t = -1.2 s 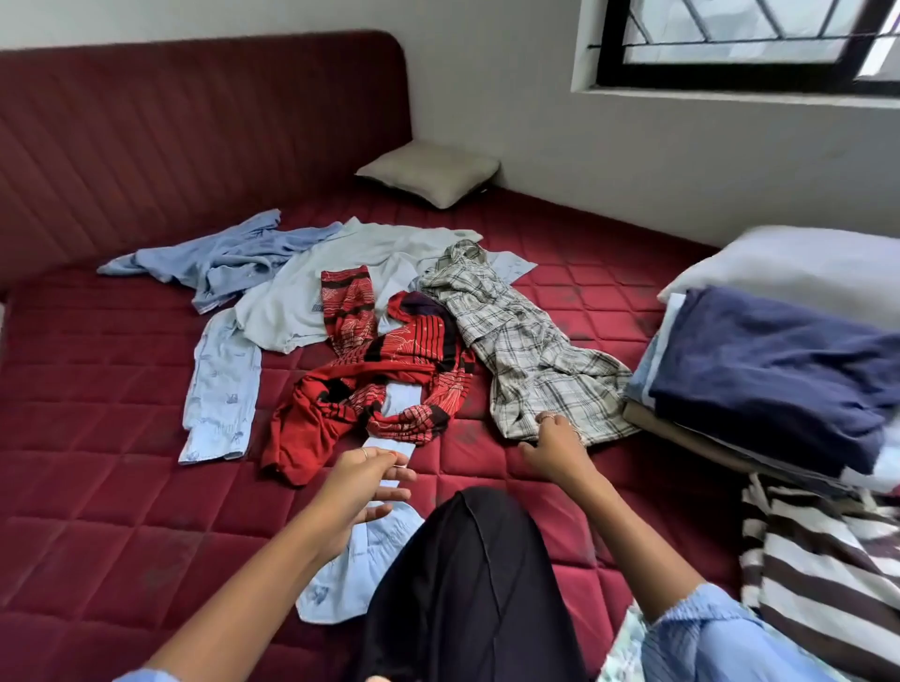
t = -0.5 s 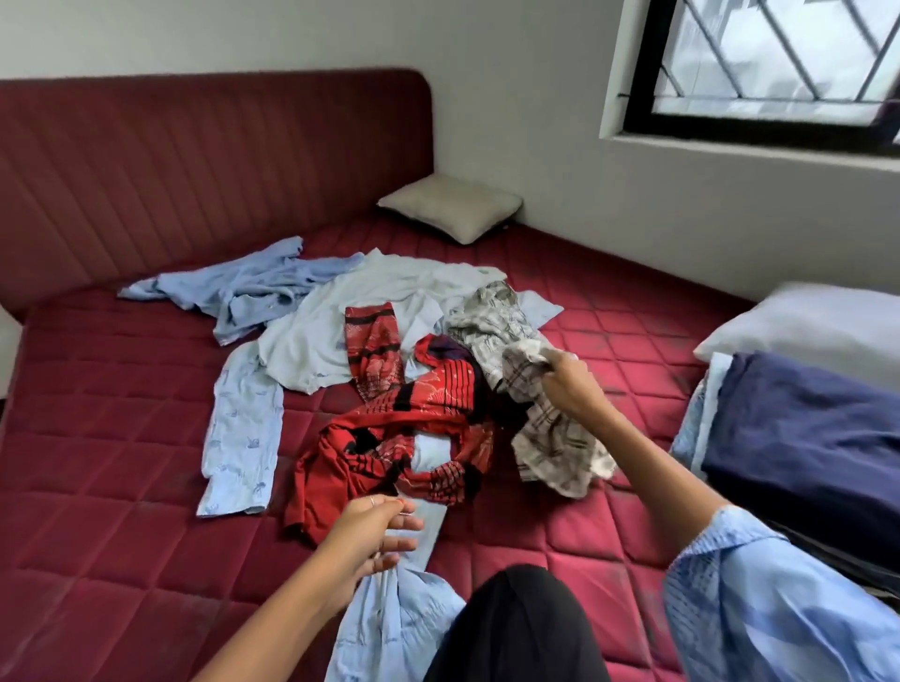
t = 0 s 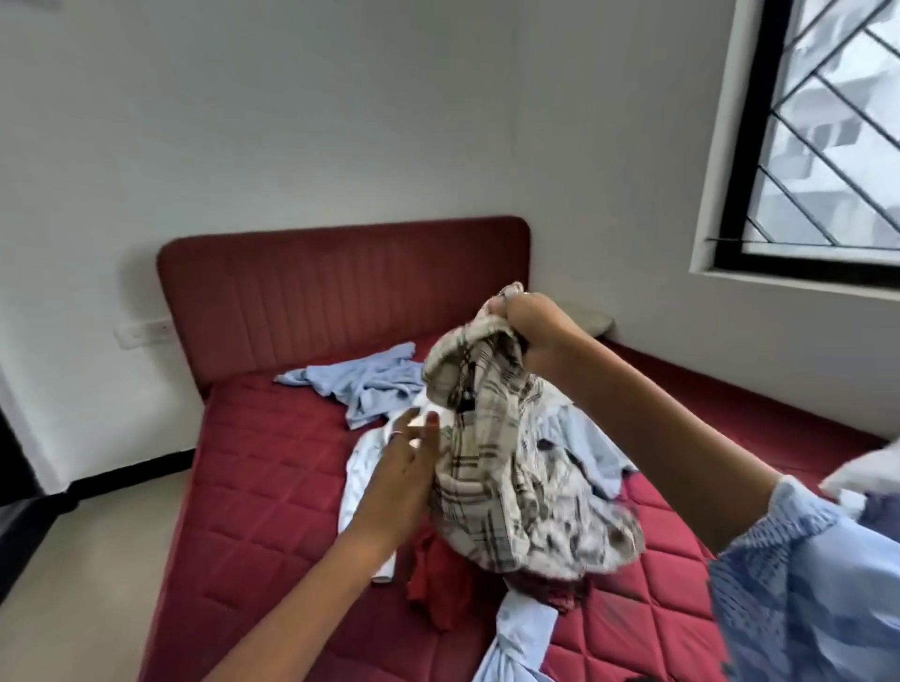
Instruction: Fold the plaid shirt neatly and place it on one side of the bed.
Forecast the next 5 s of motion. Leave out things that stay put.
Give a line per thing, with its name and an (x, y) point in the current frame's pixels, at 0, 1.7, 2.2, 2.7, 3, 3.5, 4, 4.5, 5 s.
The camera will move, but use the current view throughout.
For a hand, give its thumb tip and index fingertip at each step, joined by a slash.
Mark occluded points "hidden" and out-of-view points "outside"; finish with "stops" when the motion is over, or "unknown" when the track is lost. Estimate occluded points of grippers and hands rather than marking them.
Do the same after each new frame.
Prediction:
white and black plaid shirt: (506, 464) (296, 308) (235, 153) (303, 539) (348, 616) (352, 592) (353, 635) (343, 678) (306, 671)
left hand: (441, 413)/(437, 408) outside unknown
right hand: (490, 317)/(491, 312) outside outside (439, 286)/(450, 303) (432, 433)/(433, 443) (398, 431)/(405, 414) (396, 592)/(403, 571) (298, 639)/(302, 620) outside

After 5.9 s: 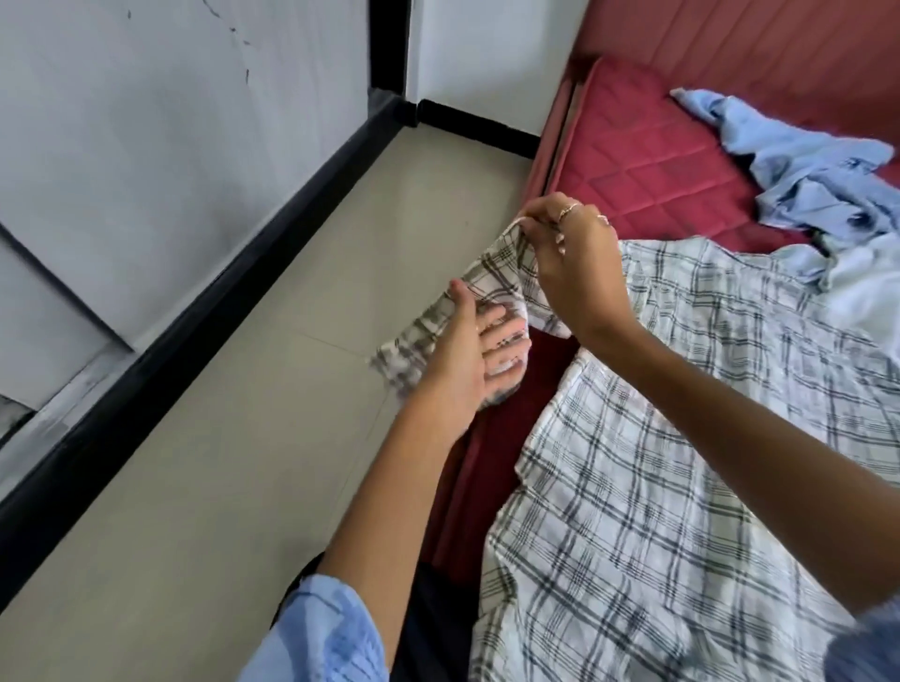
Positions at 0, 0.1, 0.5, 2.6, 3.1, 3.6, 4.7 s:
white and black plaid shirt: (675, 471) (686, 462) (703, 470) hidden hidden hidden (856, 631)
left hand: (456, 282)/(508, 310) (442, 266)/(501, 295) (467, 375)/(483, 380) unknown
right hand: (530, 218)/(519, 219) (527, 232)/(517, 229) (531, 482)/(501, 470) unknown

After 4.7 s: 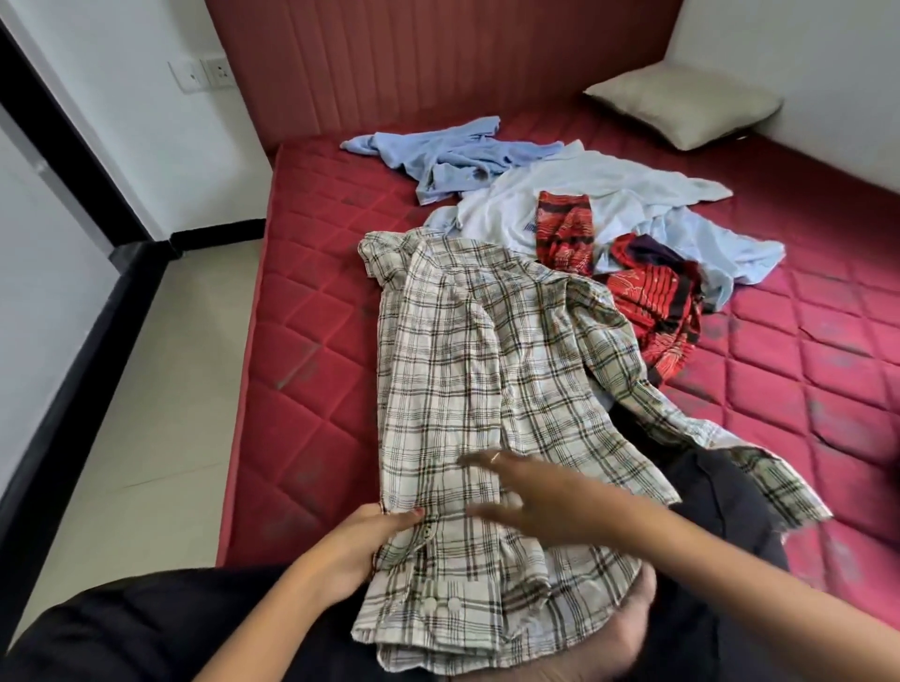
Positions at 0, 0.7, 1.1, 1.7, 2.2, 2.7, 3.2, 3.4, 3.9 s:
white and black plaid shirt: (499, 415) (501, 420) (503, 397) (509, 399) (508, 400) (522, 403) (520, 330) (537, 353) (518, 336)
left hand: (428, 517)/(429, 522) (387, 417)/(377, 410) (562, 389)/(591, 444) (641, 424)/(623, 416) (773, 391)/(774, 367) outside/(811, 477) outside (810, 94)/(805, 106) (589, 150)/(595, 169)
right hand: (463, 511)/(449, 454) (795, 415)/(769, 392) (626, 464)/(591, 434) (677, 430)/(643, 418) outside/(843, 402) (861, 451)/(741, 467) outside/(873, 201) outside outside

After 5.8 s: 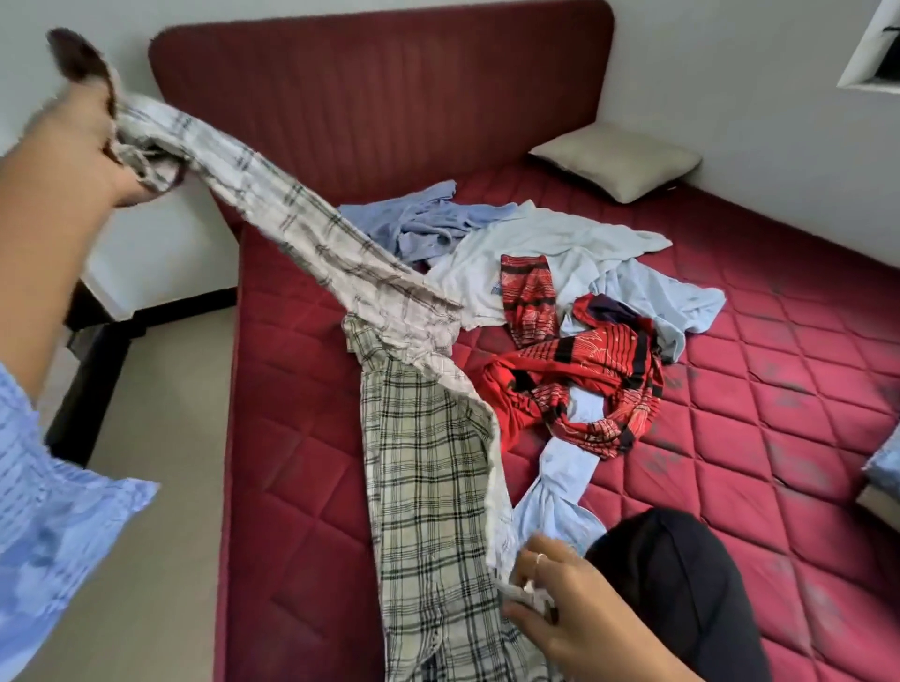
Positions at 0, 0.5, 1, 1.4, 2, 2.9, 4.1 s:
white and black plaid shirt: (433, 471) (427, 484) (430, 489) (418, 524) (441, 525) (441, 568) (425, 453)
right hand: (497, 605)/(512, 586) (458, 664)/(446, 654) (423, 598)/(439, 596) (523, 498)/(495, 544) (500, 654)/(502, 610) outside/(503, 620) (494, 475)/(477, 446)

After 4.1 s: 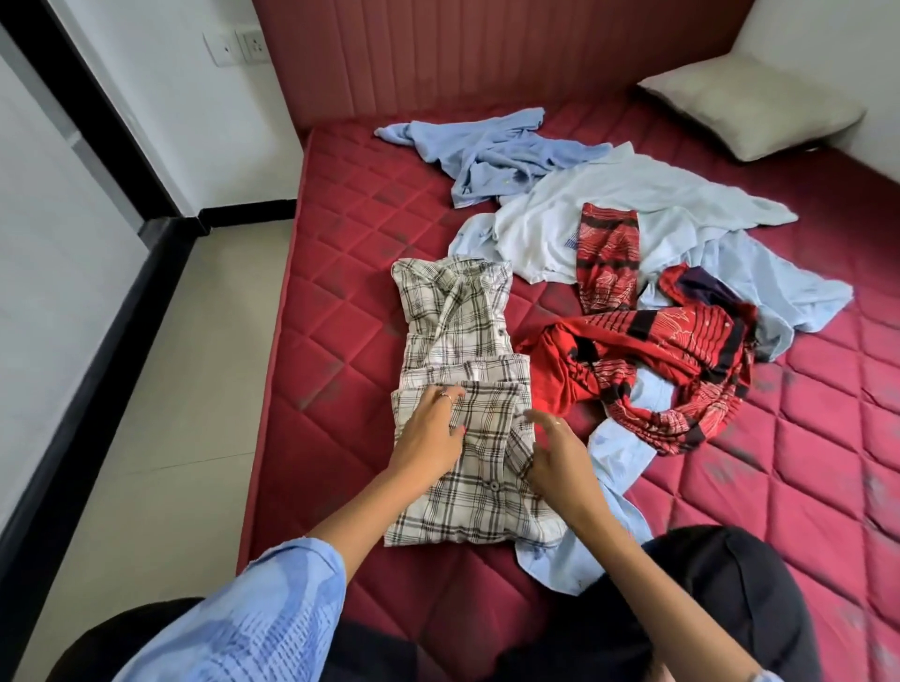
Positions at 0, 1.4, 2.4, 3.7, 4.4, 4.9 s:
white and black plaid shirt: (467, 408) (469, 400) (441, 435) (539, 391) outside hidden
left hand: (460, 423)/(465, 387) (467, 420)/(483, 397) (364, 439)/(412, 453) (401, 378)/(410, 392) (666, 442)/(666, 463) (870, 564)/(861, 597)
right hand: (539, 448)/(526, 413) (504, 530)/(469, 489) (453, 324)/(454, 304) (586, 329)/(592, 347) outside unknown

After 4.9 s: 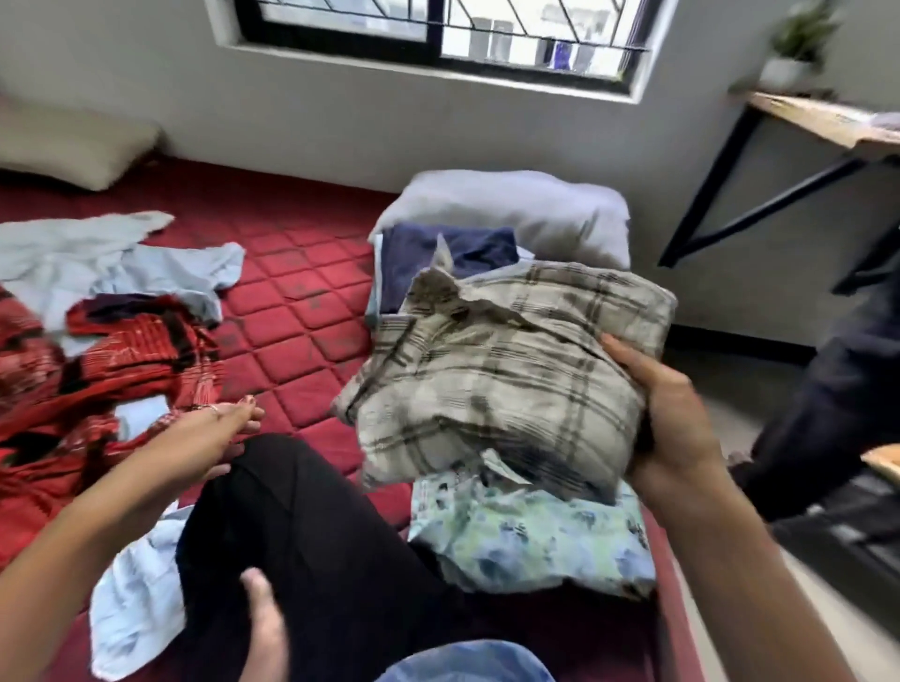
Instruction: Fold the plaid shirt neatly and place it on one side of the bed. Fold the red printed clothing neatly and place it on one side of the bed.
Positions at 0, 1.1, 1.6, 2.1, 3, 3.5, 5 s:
white and black plaid shirt: (506, 380) (509, 481) (509, 481) hidden hidden hidden hidden
red and black printed garment: (91, 380) (91, 380) (91, 380) (69, 388) (42, 404) outside hidden
left hand: (252, 397)/(271, 416) (165, 504)/(148, 535) (49, 589)/(62, 597) (15, 564)/(17, 566) outside unknown
right hand: (595, 337)/(565, 319) (287, 431)/(291, 418) (161, 454)/(166, 446) (163, 441)/(167, 432) (136, 358)/(120, 353) outside outside

